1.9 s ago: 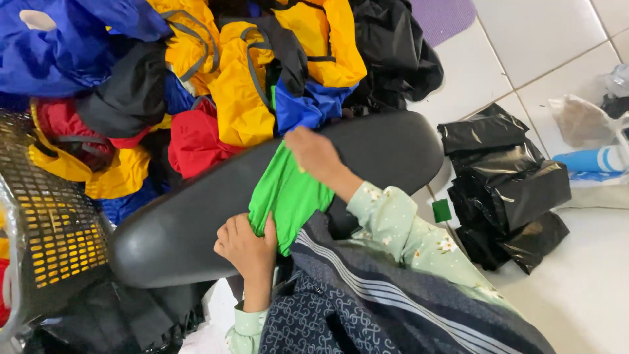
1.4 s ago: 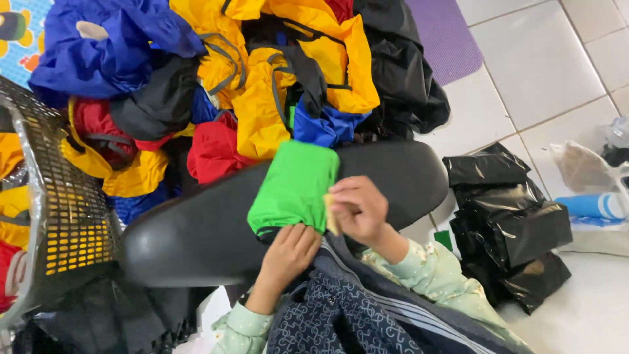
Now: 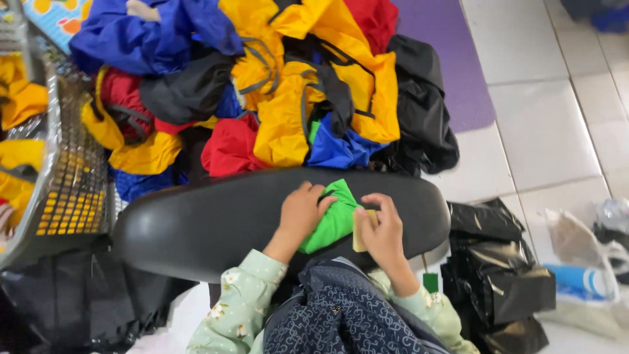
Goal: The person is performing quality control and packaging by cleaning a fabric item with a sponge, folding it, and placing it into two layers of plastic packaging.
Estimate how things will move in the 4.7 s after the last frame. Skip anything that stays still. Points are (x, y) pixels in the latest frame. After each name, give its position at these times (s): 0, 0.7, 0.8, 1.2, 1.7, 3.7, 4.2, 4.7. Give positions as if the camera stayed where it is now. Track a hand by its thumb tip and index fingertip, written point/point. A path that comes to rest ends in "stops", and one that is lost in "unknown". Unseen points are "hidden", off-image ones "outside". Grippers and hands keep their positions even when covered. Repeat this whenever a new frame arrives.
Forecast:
green fabric cover: (331, 216) (324, 208) (319, 186) (305, 217) (298, 228) (290, 204) stops
yellow sponge: (362, 230) (400, 229) (399, 228) (366, 223) (287, 213) hidden hidden hidden
left hand: (335, 200)/(322, 191) (323, 194)/(305, 197) (321, 201)/(301, 186) (298, 230)/(304, 227) (293, 228)/(295, 231) unknown
right hand: (362, 210)/(367, 198) (404, 208)/(410, 210) (397, 209)/(402, 212) (371, 202)/(373, 203) (272, 190)/(274, 191) (301, 211)/(306, 191) stops

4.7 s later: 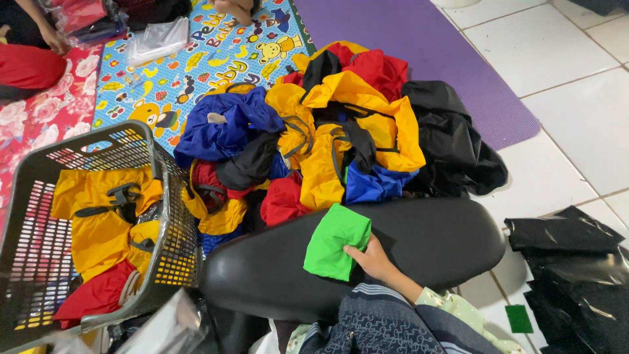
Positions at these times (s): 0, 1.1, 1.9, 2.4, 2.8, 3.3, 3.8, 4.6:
green fabric cover: (336, 242) (353, 259) (332, 269) (336, 267) (340, 270) (336, 272) (323, 269) (415, 221)
clear plastic bag: (165, 329) (263, 267) (270, 266) (271, 267) (274, 268) (282, 264) (271, 250) (296, 235)
left hand: (112, 324)/(108, 317) (251, 300)/(227, 300) unknown
right hand: (345, 247)/(346, 230) (367, 254)/(367, 239) (338, 257)/(333, 257) (343, 258)/(336, 254) (347, 257)/(337, 250) (342, 261)/(335, 251) (333, 260)/(327, 248) (414, 228)/(424, 203)

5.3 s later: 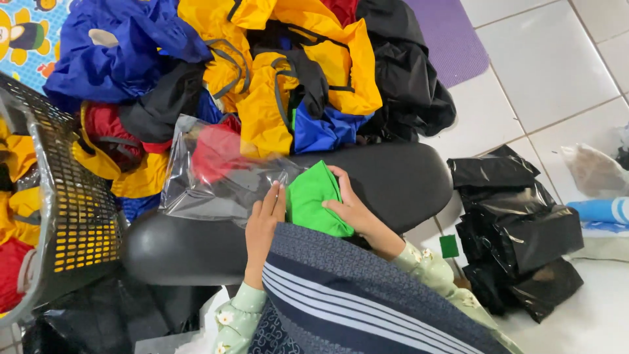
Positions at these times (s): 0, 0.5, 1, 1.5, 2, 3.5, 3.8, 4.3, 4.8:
green fabric cover: (318, 200) (327, 189) (315, 223) (320, 218) (320, 219) (287, 217) (289, 216) (271, 209) (269, 226)
clear plastic bag: (226, 175) (228, 188) (226, 212) (223, 211) (221, 213) (211, 206) (215, 209) (221, 205) (205, 223)
left hand: (267, 202)/(282, 195) (291, 233)/(287, 195) (289, 248)/(291, 213) (306, 253)/(314, 214) (307, 248)/(312, 214) (271, 255)/(259, 244) (268, 261)/(269, 248) (260, 260)/(259, 257) (279, 251)/(245, 239)
right hand: (324, 201)/(327, 166) (332, 198)/(364, 177) (310, 235)/(321, 199) (356, 268)/(341, 272) (330, 308)/(324, 323) (310, 213)/(305, 214) (312, 254)/(285, 240) (280, 228)/(263, 221) (307, 231)/(268, 230)

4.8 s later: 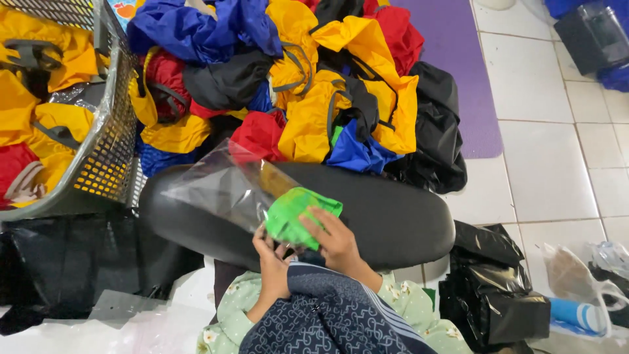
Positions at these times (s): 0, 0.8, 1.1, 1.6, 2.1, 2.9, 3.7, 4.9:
green fabric cover: (302, 216) (317, 232) (307, 220) (302, 211) (291, 179) (294, 179) (309, 205) (312, 210)
clear plastic bag: (241, 194) (293, 196) (288, 199) (296, 202) (298, 206) (299, 199) (309, 215) (312, 217)
left hand: (296, 244)/(265, 223) (318, 258)/(306, 242) (318, 267)/(311, 256) (293, 283)/(305, 251) (297, 285)/(299, 291) (286, 222)/(287, 220) (282, 247)/(284, 246) (314, 275)/(326, 269)
right hand: (331, 233)/(302, 218) (329, 256)/(315, 244) (328, 242)/(298, 229) (312, 262)/(299, 236) (293, 224)/(289, 193) (339, 199)/(337, 196) (358, 233)/(352, 232) (367, 247)/(373, 255)

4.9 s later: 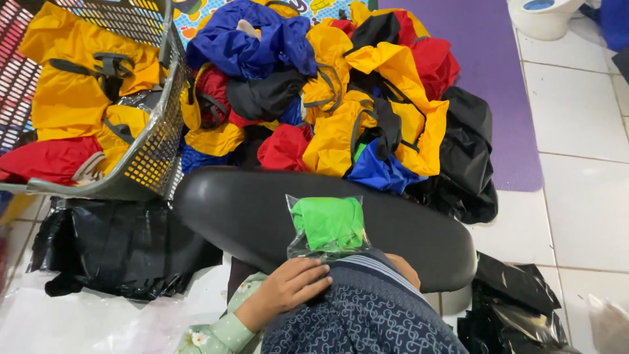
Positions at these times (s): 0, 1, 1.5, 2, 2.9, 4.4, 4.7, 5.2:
green fabric cover: (328, 222) (332, 204) (348, 151) (335, 237) (336, 243) (327, 240) stops
clear plastic bag: (328, 229) (339, 203) (342, 189) (332, 248) (333, 262) (323, 231) (329, 225) (326, 220)
left hand: (319, 283)/(331, 277) (311, 209)/(317, 203) (287, 247)/(303, 237) (257, 272)/(283, 249) (301, 281)/(299, 280) (346, 266)/(352, 250) (353, 258)/(359, 229) (335, 245)/(340, 215)
right hand: (381, 268)/(387, 277) (381, 214)/(379, 217) (415, 231)/(408, 224) (374, 293)/(383, 258) (373, 291)/(366, 278) (364, 218)/(381, 189) (393, 204)/(412, 191) (340, 235)/(344, 208)

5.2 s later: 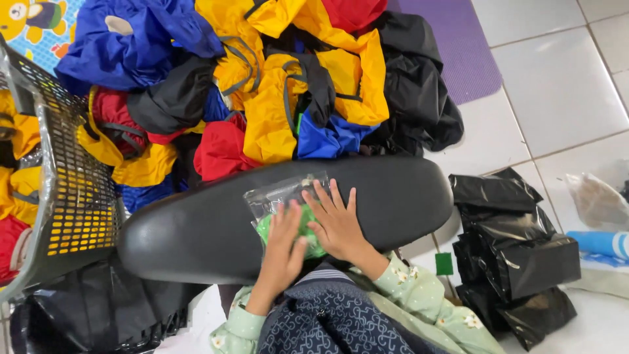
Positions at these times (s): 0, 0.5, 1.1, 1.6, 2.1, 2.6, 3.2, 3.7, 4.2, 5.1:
green fabric cover: (295, 232) (295, 224) (294, 211) (288, 209) (284, 222) (282, 215) (278, 213) (293, 202) stops
clear plastic bag: (290, 211) (289, 207) (296, 211) (292, 219) (284, 227) (278, 216) (276, 213) (293, 202) stops
left hand: (305, 237)/(299, 205) (293, 230)/(276, 202) (270, 221)/(249, 186) (266, 239)/(272, 236) (259, 258)/(264, 252) (253, 236)/(235, 218) (227, 239)/(202, 222) (265, 204)/(250, 177) (271, 195)/(261, 174) (269, 209)/(264, 193)
right hand: (307, 224)/(304, 193) (305, 215)/(315, 179) (322, 216)/(352, 153) (340, 229)/(336, 220) (333, 228)/(331, 237) (322, 213)/(333, 215) (255, 231)/(239, 208) (269, 216)/(256, 198) (283, 202)/(271, 179) (324, 237)/(321, 223)

